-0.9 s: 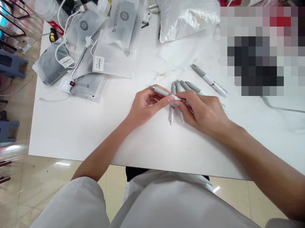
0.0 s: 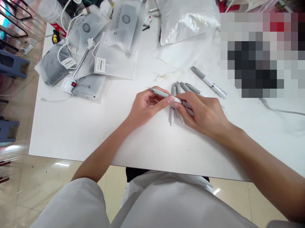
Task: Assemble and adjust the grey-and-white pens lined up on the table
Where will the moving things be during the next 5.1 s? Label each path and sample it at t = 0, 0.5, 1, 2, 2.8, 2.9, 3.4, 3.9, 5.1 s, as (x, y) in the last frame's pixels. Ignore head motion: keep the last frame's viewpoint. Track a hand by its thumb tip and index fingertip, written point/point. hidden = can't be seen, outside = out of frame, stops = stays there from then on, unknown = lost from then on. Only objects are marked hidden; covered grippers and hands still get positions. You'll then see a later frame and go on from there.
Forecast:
grey-and-white pen: (173, 99) (173, 100) (172, 100) (172, 101) (172, 99) (172, 100) (172, 98) (174, 100) (181, 93)
left hand: (176, 101)/(171, 100) (177, 102)/(172, 101) (177, 103)/(172, 102) (178, 105)/(173, 103) (177, 103)/(173, 102) (178, 102)/(172, 102) (175, 101)/(172, 97) (176, 104)/(175, 97) (161, 84)/(164, 85)
right hand: (176, 105)/(176, 100) (175, 106)/(176, 99) (175, 106)/(176, 100) (175, 107)/(174, 100) (176, 106)/(175, 103) (176, 106)/(175, 104) (177, 104)/(177, 101) (180, 101)/(178, 107) (181, 97)/(180, 96)

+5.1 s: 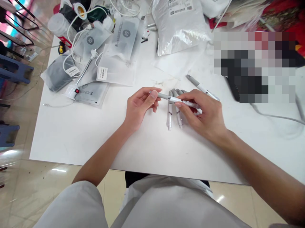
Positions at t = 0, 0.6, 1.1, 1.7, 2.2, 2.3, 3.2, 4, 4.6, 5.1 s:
grey-and-white pen: (177, 101) (177, 104) (169, 112) (167, 112) (159, 111) (158, 113) (160, 116) (163, 116) (167, 111) (208, 61)
left hand: (158, 93)/(162, 93) (159, 95)/(163, 95) (154, 91)/(160, 94) (155, 92)/(156, 97) (151, 88)/(155, 95) (152, 88)/(156, 97) (156, 94)/(160, 103) (156, 93)/(158, 104) (161, 96)/(171, 99) (178, 127)/(189, 114)
right hand: (177, 104)/(177, 103) (185, 100)/(178, 115) (168, 118)/(172, 121) (167, 122)/(166, 116) (162, 138)/(156, 127) (162, 137)/(155, 127) (164, 133)/(156, 130) (167, 131)/(163, 132) (170, 126)/(162, 124) (208, 89)/(207, 64)

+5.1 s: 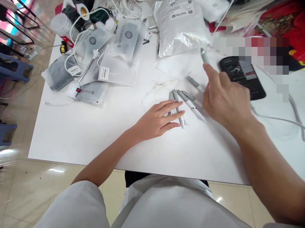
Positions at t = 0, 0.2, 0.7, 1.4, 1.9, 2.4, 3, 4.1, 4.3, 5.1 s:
grey-and-white pen: (207, 62) (196, 81) (182, 86) (203, 105) (194, 118) (190, 102) (196, 99) (198, 108) stops
grey-and-white pen: (171, 108) (171, 108) (167, 110) (166, 113) (167, 113) (168, 111) (170, 110) (161, 102) (155, 90) (176, 90)
grey-and-white pen: (179, 109) (179, 109) (171, 110) (171, 111) (172, 110) (173, 111) (173, 112) (167, 107) stops
grey-and-white pen: (192, 106) (192, 106) (175, 110) (174, 111) (175, 111) (176, 112) (177, 113) (172, 108) stops
grey-and-white pen: (197, 103) (197, 103) (178, 110) (175, 115) (177, 114) (180, 114) (182, 114) (179, 108) stops
grey-and-white pen: (199, 87) (195, 90) (181, 109) (180, 112) (182, 111) (184, 112) (186, 114) (185, 108) stops
left hand: (178, 126)/(188, 114) (177, 126)/(187, 115) (181, 132)/(189, 111) (180, 140)/(189, 114) (181, 135)/(187, 111) (182, 131)/(182, 113) (172, 113)/(182, 103) (163, 105)/(163, 102) (158, 90)/(156, 90) (171, 90)/(175, 85)
right hand: (207, 90)/(206, 65) (203, 93)/(201, 76) (188, 101)/(181, 87) (193, 128)/(194, 104) (184, 145)/(193, 115) (170, 134)/(167, 99) (171, 129)/(169, 96) (173, 129)/(168, 107) (174, 128)/(168, 106) (183, 98)/(175, 96)

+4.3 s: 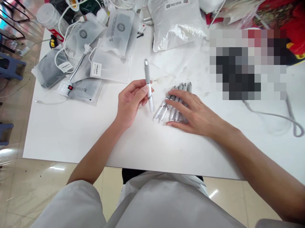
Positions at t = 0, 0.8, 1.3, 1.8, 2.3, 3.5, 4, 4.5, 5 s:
grey-and-white pen: (149, 86) (169, 86) (180, 91) (180, 93) (179, 95) (176, 92) stops
left hand: (151, 86)/(149, 86) (162, 86)/(168, 81) (166, 80)/(167, 82) (168, 81)/(169, 82) (163, 83)/(162, 86) (173, 88)/(170, 79) (168, 87)/(163, 87) (169, 88)/(161, 90) (172, 88)/(162, 92)
right hand: (168, 125)/(163, 103) (176, 94)/(170, 92) (179, 95)/(179, 94) (180, 99)/(178, 98) (179, 99)/(176, 98) (178, 98)/(178, 96) (179, 94)/(178, 92) (179, 95)/(175, 91) (182, 93)/(178, 89)

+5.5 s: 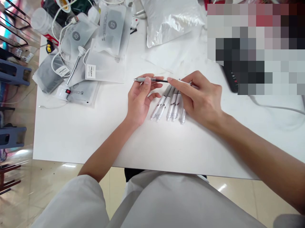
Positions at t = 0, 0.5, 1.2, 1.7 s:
left hand: (151, 76)/(152, 77) (144, 75)/(147, 76) stops
right hand: (181, 90)/(170, 80) (183, 89)/(170, 80) (176, 88)/(173, 87) (178, 89)/(174, 87)

